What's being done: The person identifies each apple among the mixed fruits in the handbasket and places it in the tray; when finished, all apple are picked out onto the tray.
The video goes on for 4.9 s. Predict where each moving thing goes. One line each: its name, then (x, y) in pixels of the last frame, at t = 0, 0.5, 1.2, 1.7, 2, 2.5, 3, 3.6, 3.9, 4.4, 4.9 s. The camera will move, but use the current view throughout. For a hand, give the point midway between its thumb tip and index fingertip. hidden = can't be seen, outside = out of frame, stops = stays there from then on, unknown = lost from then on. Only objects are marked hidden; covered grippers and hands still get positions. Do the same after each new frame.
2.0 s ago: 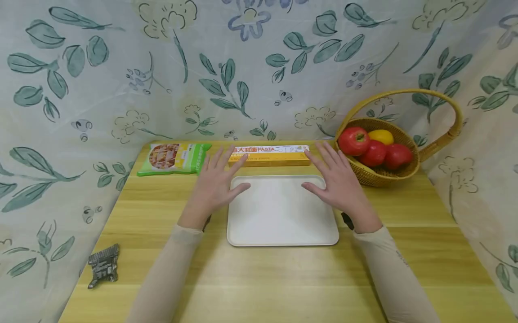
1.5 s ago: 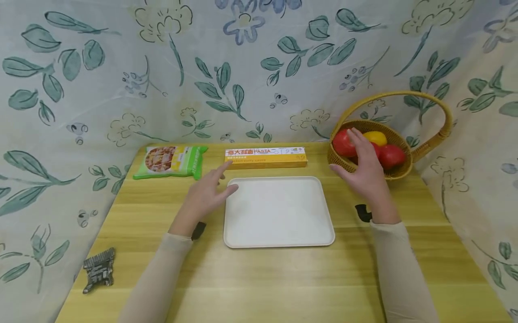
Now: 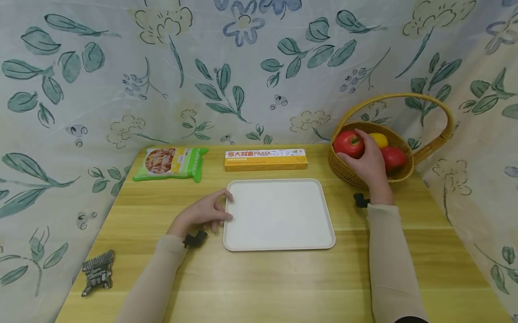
red apple: (349, 144) (348, 145) (350, 144) (355, 141) (349, 141) (312, 152) (271, 167) (247, 189) stops
right hand: (353, 140) (352, 140) (354, 139) (359, 136) (352, 135) (313, 148) (269, 165) (245, 187) (245, 189) (292, 151) (361, 136)

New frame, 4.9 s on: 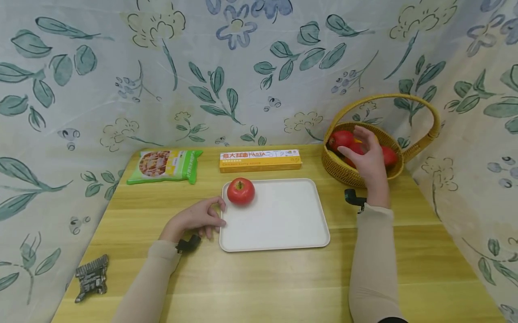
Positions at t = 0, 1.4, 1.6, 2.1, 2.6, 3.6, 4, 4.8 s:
red apple: (355, 155) (359, 155) (359, 155) (358, 155) (358, 153) (359, 144) (348, 146) (311, 166)
right hand: (352, 136) (364, 145) (363, 147) (364, 151) (366, 146) (363, 137) (356, 137) (317, 161)

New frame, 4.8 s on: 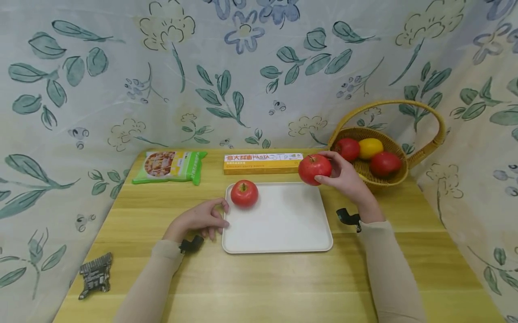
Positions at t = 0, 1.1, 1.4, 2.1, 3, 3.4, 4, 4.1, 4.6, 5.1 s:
red apple: (315, 170) (305, 193) stops
right hand: (322, 165) (313, 191) (312, 191) (334, 174) (387, 151) (391, 149) (392, 150) (391, 150) (390, 152) (386, 158)

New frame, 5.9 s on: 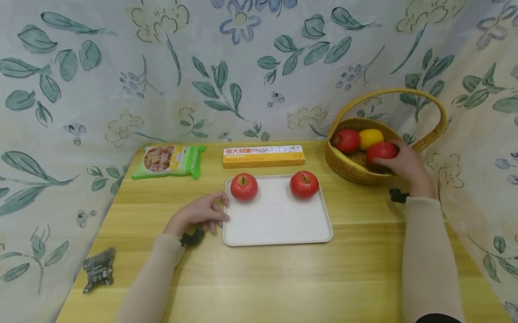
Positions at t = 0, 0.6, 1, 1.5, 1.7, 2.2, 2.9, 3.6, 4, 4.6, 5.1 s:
red apple: (381, 156) (373, 149) (354, 148) (321, 158) (307, 164) (279, 186) (257, 213) (246, 222) stops
right hand: (388, 148) (378, 140) (358, 143) (327, 154) (313, 161) (280, 184) (253, 214) (242, 222) (242, 223) (270, 191) (306, 164)

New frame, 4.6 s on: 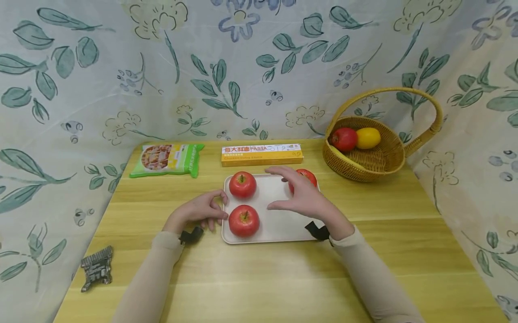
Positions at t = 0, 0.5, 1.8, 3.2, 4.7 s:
right hand: (269, 189) (305, 162) (352, 127) (351, 134) (350, 131)

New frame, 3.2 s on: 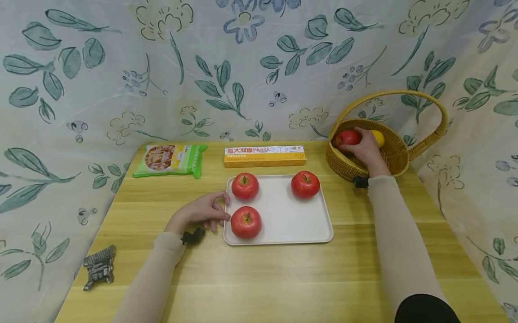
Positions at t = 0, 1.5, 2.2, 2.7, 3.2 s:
right hand: (354, 136) (353, 133) (352, 138) (360, 134) (356, 149)

